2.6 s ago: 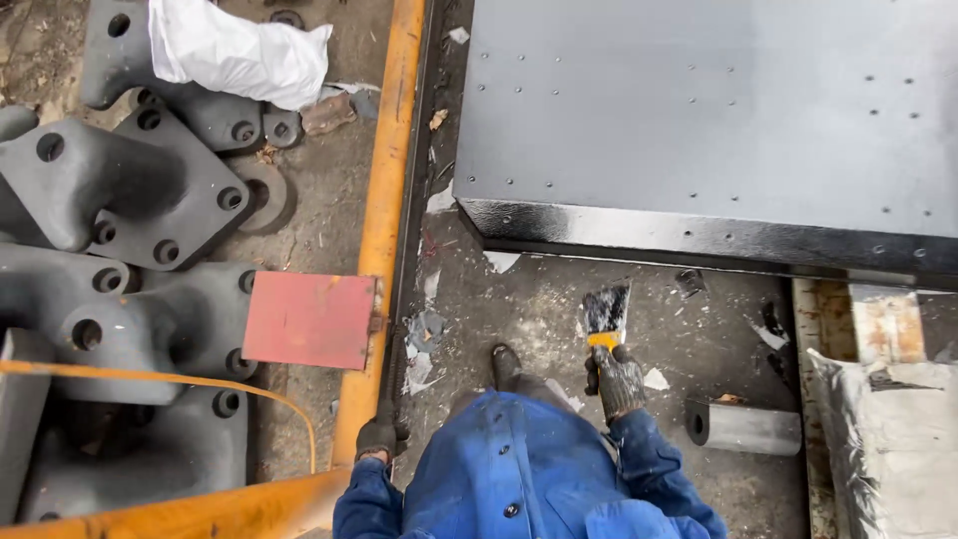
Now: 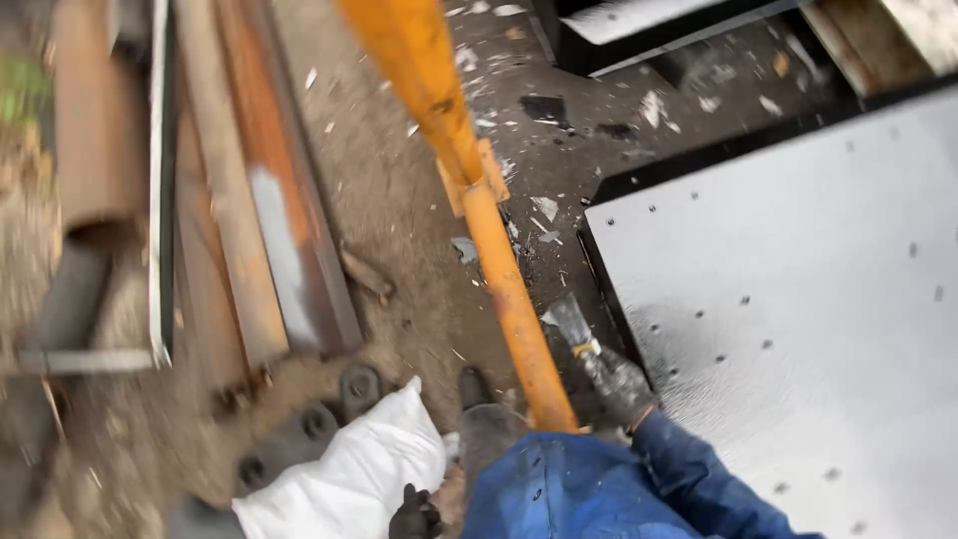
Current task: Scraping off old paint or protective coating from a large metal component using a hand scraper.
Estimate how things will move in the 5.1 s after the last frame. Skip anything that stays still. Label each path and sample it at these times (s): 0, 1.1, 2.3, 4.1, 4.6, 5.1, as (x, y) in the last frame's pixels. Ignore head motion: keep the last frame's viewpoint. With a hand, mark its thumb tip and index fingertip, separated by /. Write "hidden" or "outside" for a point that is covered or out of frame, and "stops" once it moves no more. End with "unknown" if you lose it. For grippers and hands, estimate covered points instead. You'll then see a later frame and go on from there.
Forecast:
yellow-handled metal scraper: (581, 344) (731, 85) outside outside outside outside
left hand: (390, 467)/(412, 480) outside/(545, 2) outside outside outside outside
right hand: (585, 361)/(583, 355) (724, 85)/(710, 92) outside outside outside outside

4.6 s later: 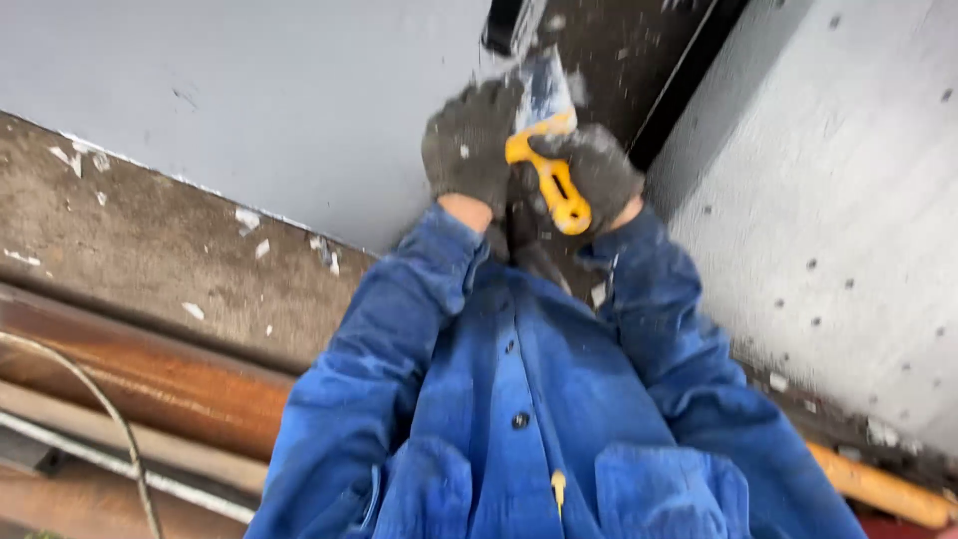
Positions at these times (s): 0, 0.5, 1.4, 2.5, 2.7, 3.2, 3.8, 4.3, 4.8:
yellow-handled metal scraper: (542, 138) (548, 119) (587, 123) (569, 142) (568, 147) (559, 137) (560, 135) (566, 142) (564, 134)
left hand: (509, 117)/(510, 81) (511, 139)/(508, 83) (569, 110)/(565, 145) (567, 96)/(542, 124) (551, 102)/(539, 126) (563, 92)/(539, 120) (566, 80)/(530, 113) (557, 96)/(539, 131) (561, 83)/(539, 118)
right hand: (551, 121)/(543, 137) (550, 154)/(546, 133) (588, 117)/(580, 120) (569, 141)/(559, 158) (573, 142)/(565, 154) (561, 129)/(555, 141) (556, 134)/(547, 131) (560, 150)/(550, 154) (554, 154)/(548, 145)

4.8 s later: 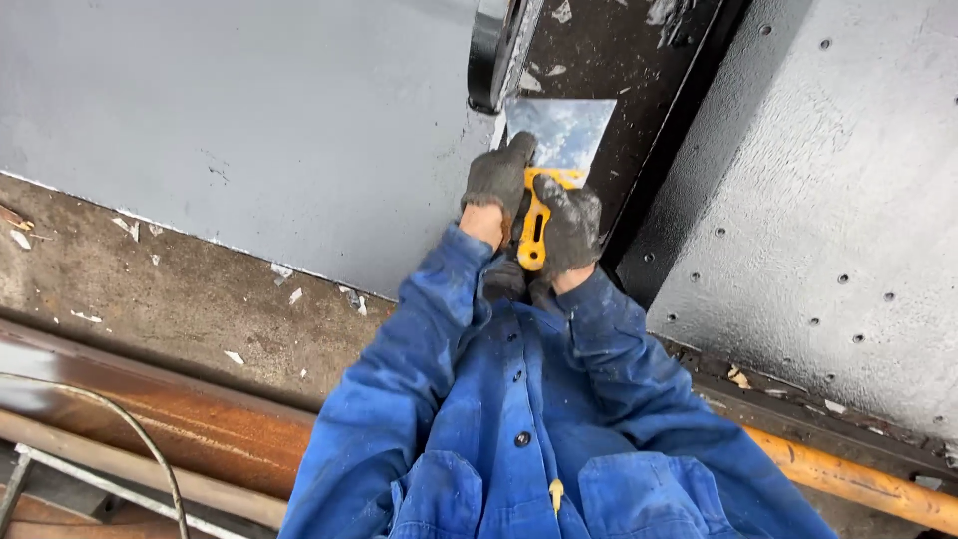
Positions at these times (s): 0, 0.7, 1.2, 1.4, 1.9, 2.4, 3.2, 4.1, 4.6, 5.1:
yellow-handled metal scraper: (549, 175) (522, 211) (507, 243) (513, 261) (526, 248) (489, 217) (537, 206) (539, 162) (519, 154) (521, 169)
left hand: (537, 131)/(525, 163) (501, 204)/(510, 242) (466, 220)/(473, 236) (467, 237)/(482, 267) (476, 231)/(495, 257) (443, 211)/(451, 228) (493, 201)/(530, 237) (487, 167)/(496, 183) (462, 154)/(475, 198) (465, 158)/(472, 194)
right hand: (543, 194)/(538, 186) (515, 229)/(514, 233) (506, 238)/(508, 251) (518, 252)/(520, 267) (532, 256)/(527, 256) (495, 211)/(501, 229) (567, 197)/(559, 166) (567, 146)/(547, 118) (546, 135)/(526, 131) (537, 175)/(518, 123)

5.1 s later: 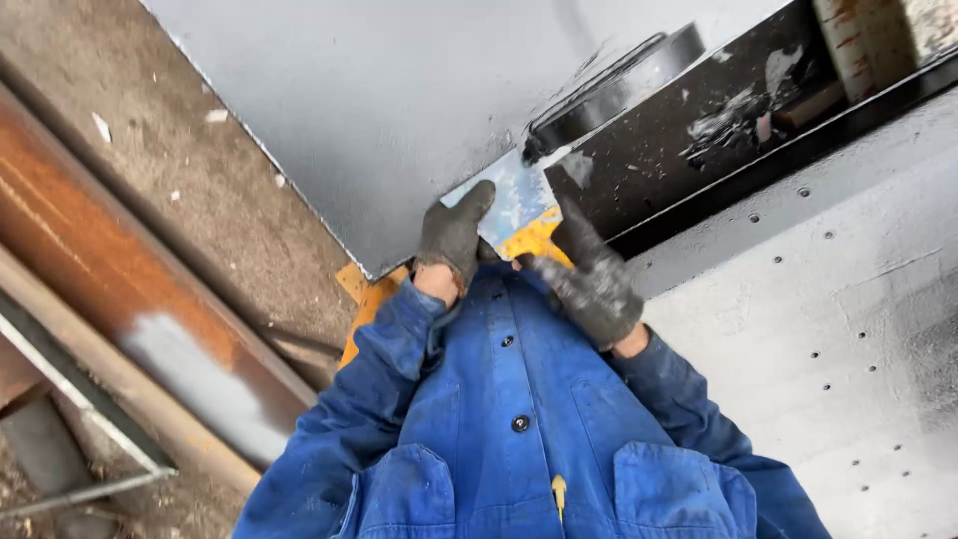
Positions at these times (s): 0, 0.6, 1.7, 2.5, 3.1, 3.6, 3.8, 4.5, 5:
yellow-handled metal scraper: (528, 229) (514, 224) (502, 259) (556, 234) (560, 236) (571, 236) (584, 227) (586, 222) (569, 220)
left hand: (490, 179)/(470, 201) (480, 170)/(463, 180) (544, 150)/(545, 116) (324, 87)/(284, 42) (317, 81)/(286, 42) (460, 249)/(458, 272) (529, 227)/(525, 236) (544, 219)/(553, 229) (521, 212)/(523, 223)
right hand: (540, 258)/(557, 201) (516, 261)/(551, 191) (488, 314)/(513, 260) (549, 278)/(564, 227) (598, 253)/(569, 223) (588, 251)/(594, 217) (609, 244)/(583, 214) (589, 218)/(633, 220) (589, 244)/(569, 208)

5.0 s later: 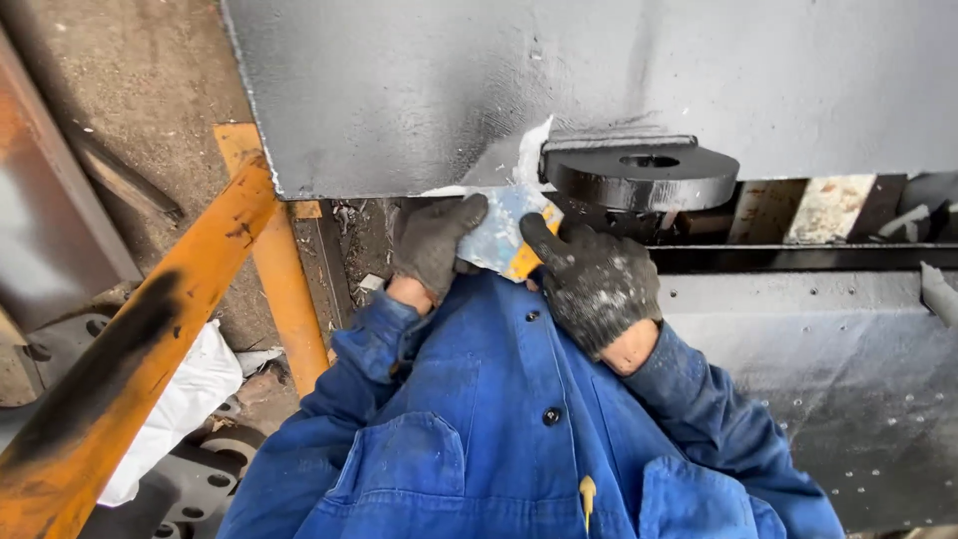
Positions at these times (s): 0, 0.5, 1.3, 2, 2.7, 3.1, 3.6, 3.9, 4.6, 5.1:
yellow-handled metal scraper: (528, 243) (512, 217) (502, 193) (485, 155) (582, 52) (472, 198) (464, 234) (482, 197) (500, 201) (516, 235)
left hand: (486, 206)/(479, 213) (451, 194)/(445, 198) (451, 104)/(441, 140) (490, 51)/(469, 85) outside (496, 115)/(455, 117) (430, 167)/(423, 173) (431, 140)/(426, 157) (431, 149)/(427, 163) (395, 171)/(394, 169)
right hand: (538, 279)/(538, 235) (528, 259)/(520, 206) (513, 243)/(522, 184) (455, 189)/(516, 154) (531, 60)/(592, 66) (438, 241)/(490, 180) (445, 274)/(496, 214) (483, 226)/(516, 192) (576, 259)/(534, 224) (472, 228)/(491, 214)

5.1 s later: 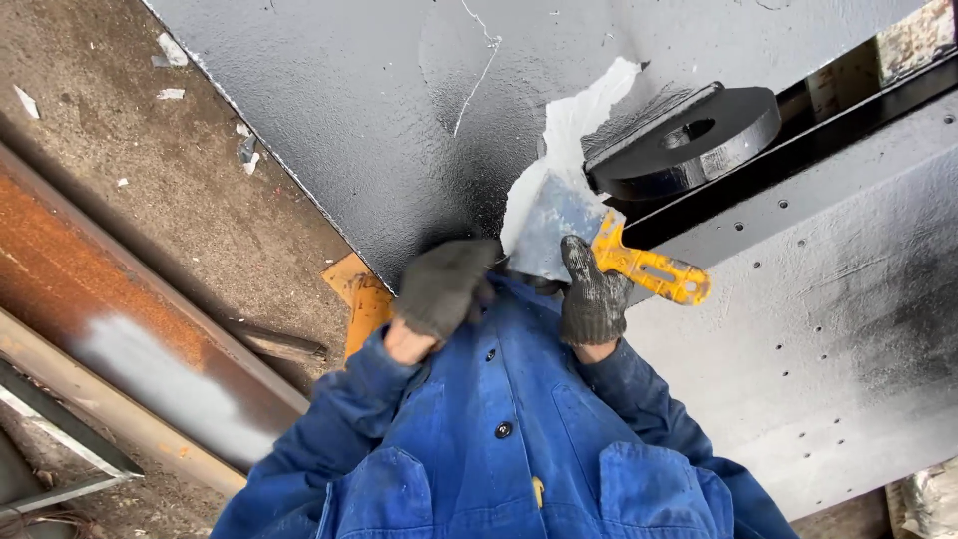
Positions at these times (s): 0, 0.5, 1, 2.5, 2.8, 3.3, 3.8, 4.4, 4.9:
yellow-handled metal scraper: (602, 244) (589, 221) (586, 239) (551, 261) (571, 292) (580, 268) (611, 254) (577, 262) (576, 260)
left hand: (488, 253)/(485, 252) (332, 136)/(267, 98) (304, 154)/(243, 134) (298, 164)/(260, 143) (285, 165)/(249, 145) (299, 166)/(285, 147) (448, 322)/(453, 326) (533, 254)/(554, 255) (537, 245)/(556, 259)
right hand: (562, 258)/(571, 239) (555, 225)/(582, 198) (547, 257)/(571, 225) (519, 283)/(521, 275) (550, 311)/(554, 298) (557, 298)/(547, 280) (551, 279)/(529, 254) (609, 249)/(604, 220) (587, 288)/(591, 292)

